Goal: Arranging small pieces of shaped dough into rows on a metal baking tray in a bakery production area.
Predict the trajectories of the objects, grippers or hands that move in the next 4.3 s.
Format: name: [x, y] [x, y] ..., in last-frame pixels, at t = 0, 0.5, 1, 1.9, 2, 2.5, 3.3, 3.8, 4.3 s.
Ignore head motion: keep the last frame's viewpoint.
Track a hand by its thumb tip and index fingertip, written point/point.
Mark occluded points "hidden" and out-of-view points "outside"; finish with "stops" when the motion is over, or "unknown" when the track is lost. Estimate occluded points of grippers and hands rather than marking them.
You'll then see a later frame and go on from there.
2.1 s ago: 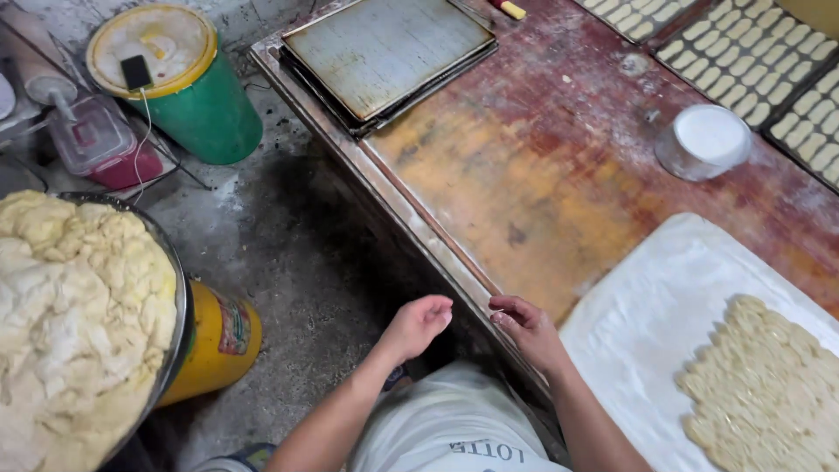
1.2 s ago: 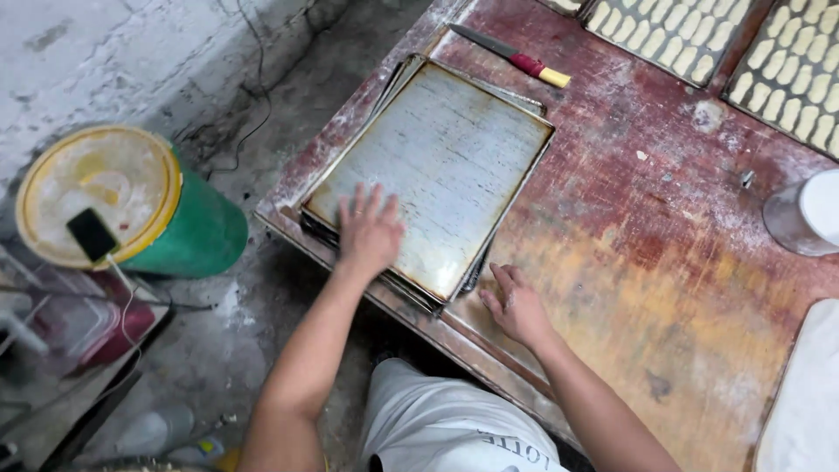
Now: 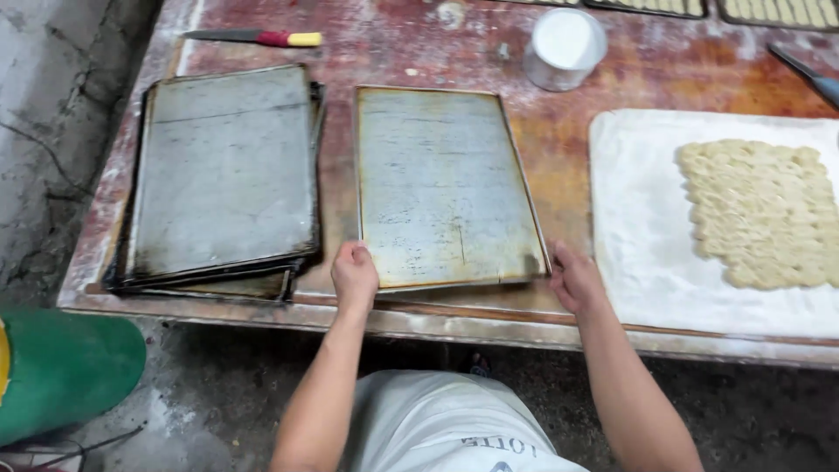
metal baking tray: [446, 187] [481, 215] [483, 202] [499, 226] [503, 229] [496, 227] [477, 224] stops
small dough piece: hidden hidden hidden hidden hidden hidden [723, 257] [713, 259] [681, 277]
left hand: [358, 247]/[364, 248] [437, 260]/[431, 247] [397, 245]/[377, 226] [516, 304]/[508, 302] [544, 309]/[536, 301] [568, 300]/[562, 292] [699, 244]/[705, 242] [579, 251]/[580, 242] [584, 302]/[580, 299]
right hand: [556, 243]/[547, 241] [555, 287]/[572, 269] [544, 246]/[566, 228] [581, 308]/[576, 301] [612, 291]/[610, 289] [620, 264]/[619, 252] [705, 279]/[703, 277] [699, 268]/[697, 264] [663, 294]/[663, 289]

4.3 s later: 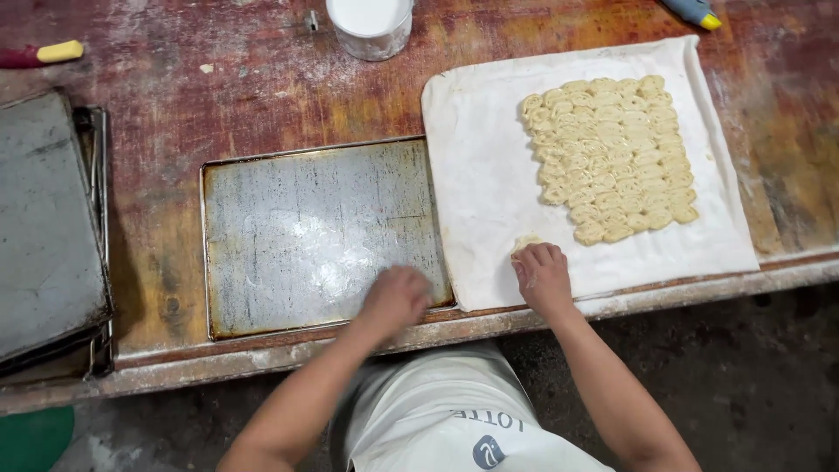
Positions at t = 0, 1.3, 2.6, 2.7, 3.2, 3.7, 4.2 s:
small dough piece: [526, 246] [389, 288] [401, 287] [376, 296] stops
small dough piece: hidden hidden hidden [554, 207] [538, 203] [382, 266] [379, 271]
left hand: [428, 295]/[428, 290] [383, 303]/[378, 280] [407, 287]/[396, 256] [451, 266]/[443, 243] [443, 248]/[439, 237] [340, 273]/[342, 267] [370, 276]/[370, 272]
right hand: [517, 265]/[517, 258] [407, 292]/[403, 274] [505, 242]/[505, 227] [537, 215]/[541, 204] [522, 217]/[523, 215] [414, 263]/[412, 255] [386, 275]/[382, 260]

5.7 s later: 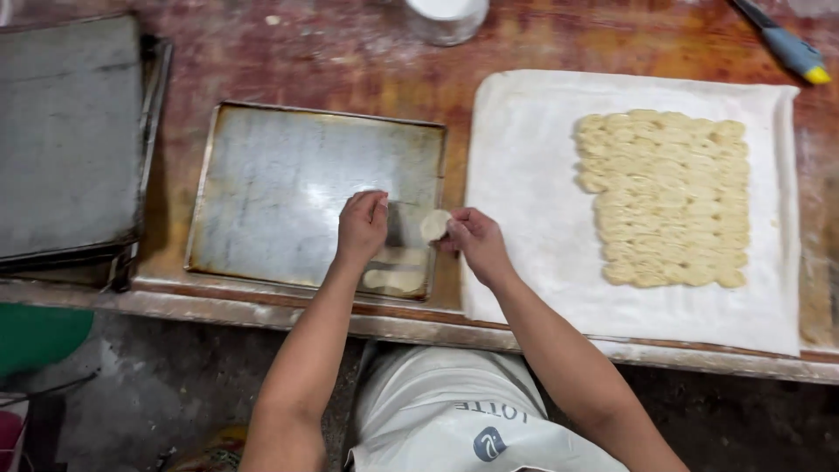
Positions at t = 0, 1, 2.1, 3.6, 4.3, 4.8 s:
small dough piece: [435, 226] [394, 257] hidden [394, 239] stops
small dough piece: hidden hidden [544, 208] [402, 218] stops
small dough piece: hidden hidden hidden hidden [589, 182] [417, 192]
left hand: [383, 200]/[387, 195] [396, 273]/[393, 236] [478, 177]/[487, 163] [406, 233]/[396, 196] [563, 192]/[562, 193] [418, 205]/[421, 185]
right hand: [451, 224]/[448, 219] [391, 273]/[401, 235] [544, 219]/[543, 214] [416, 248]/[428, 209] [602, 194]/[598, 186] [432, 200]/[429, 192]

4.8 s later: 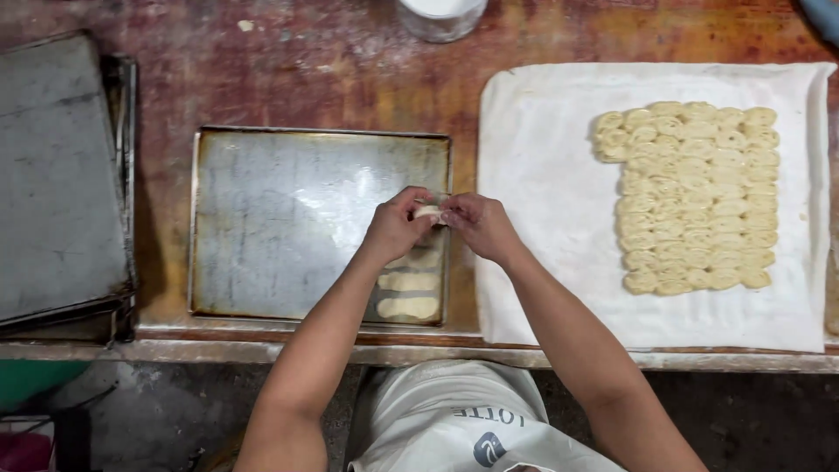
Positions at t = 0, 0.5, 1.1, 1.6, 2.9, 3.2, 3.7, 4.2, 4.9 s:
small dough piece: [430, 211] [415, 219] [406, 218] stops
small dough piece: hidden hidden hidden [613, 156] [409, 205] [400, 201] stops
small dough piece: hidden hidden hidden hidden hidden hidden [602, 134] [540, 206] [473, 192]
left hand: [431, 221]/[432, 199] [405, 222]/[404, 219] [426, 231]/[413, 194] [609, 167]/[612, 159] [414, 233]/[407, 197] [416, 222]/[403, 183] [613, 156]/[612, 145] [531, 191]/[536, 189] [473, 194]/[469, 187]
right hand: [447, 217]/[442, 208] [425, 223]/[426, 220] [430, 253]/[439, 207] [618, 173]/[618, 162] [407, 235]/[415, 197] [419, 237]/[431, 190] [623, 164]/[626, 148] [597, 171]/[597, 150] [549, 225]/[555, 219]

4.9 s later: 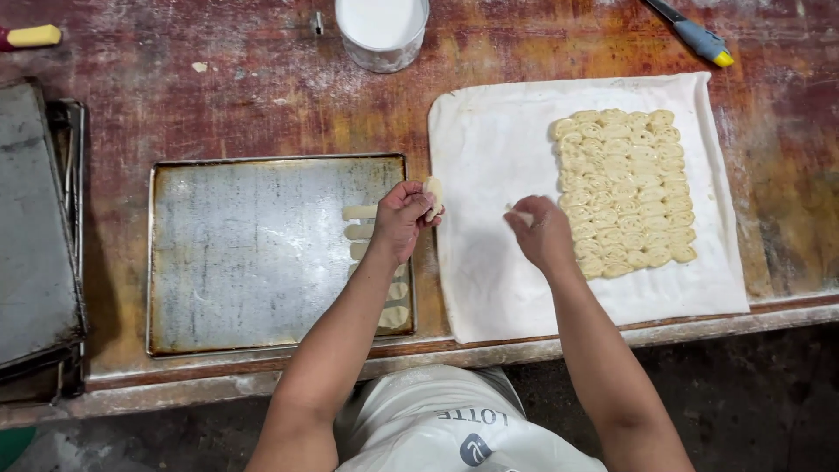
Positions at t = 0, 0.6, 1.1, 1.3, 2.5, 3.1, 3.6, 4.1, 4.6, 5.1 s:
small dough piece: [433, 197] [425, 208] [367, 193] [370, 197] [364, 197] stops
small dough piece: [516, 212] [529, 223] [529, 223] [529, 223] [529, 223] [525, 214] [359, 176] stops
left hand: [433, 196]/[428, 191] [392, 200]/[393, 189] [336, 198]/[338, 192] [363, 197]/[363, 187] [366, 219]/[357, 191] [433, 212]/[427, 197] [317, 190]/[316, 184] [353, 184]/[355, 164] [355, 182]/[353, 171] [353, 173]/[351, 170]
right hand: [504, 220]/[509, 214] [440, 205]/[437, 198] [372, 190]/[380, 188] [380, 192]/[382, 190] [360, 226]/[376, 189] [517, 225]/[526, 218] [376, 170]/[376, 164] [381, 184]/[379, 168] [380, 185]/[380, 176] [383, 183]/[384, 183]

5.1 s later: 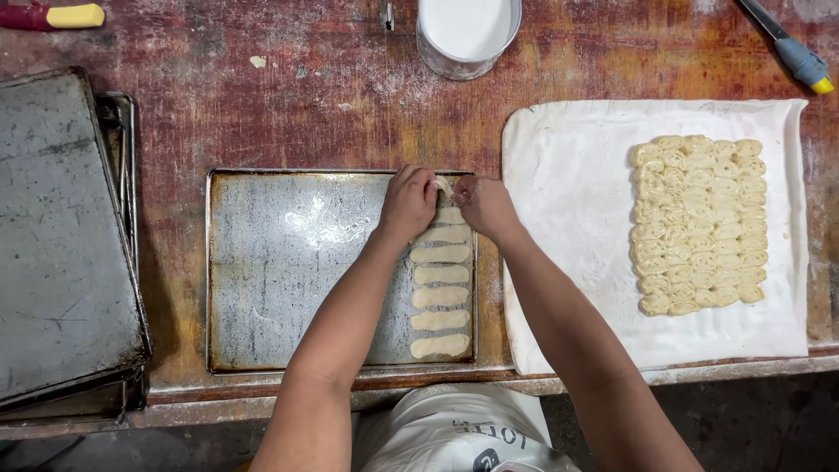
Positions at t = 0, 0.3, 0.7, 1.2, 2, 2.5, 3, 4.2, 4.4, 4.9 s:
small dough piece: hidden hidden hidden hidden hidden hidden hidden [649, 303] [615, 311] [390, 332]
left hand: [434, 187]/[431, 183] [435, 202]/[440, 195] [438, 198]/[439, 185] [433, 196]/[430, 195] [449, 223]/[433, 187] [438, 220]/[423, 185] [237, 284]/[195, 266] [642, 315]/[637, 311] [612, 317]/[612, 311] [385, 338]/[385, 321]
right hand: [461, 197]/[460, 196] [456, 202]/[457, 198] [448, 199]/[448, 182] [450, 199]/[453, 196] [443, 227]/[450, 190] [435, 230]/[446, 189] [469, 281]/[480, 270] [670, 308]/[665, 303] [687, 311]/[688, 300] [397, 339]/[393, 323]

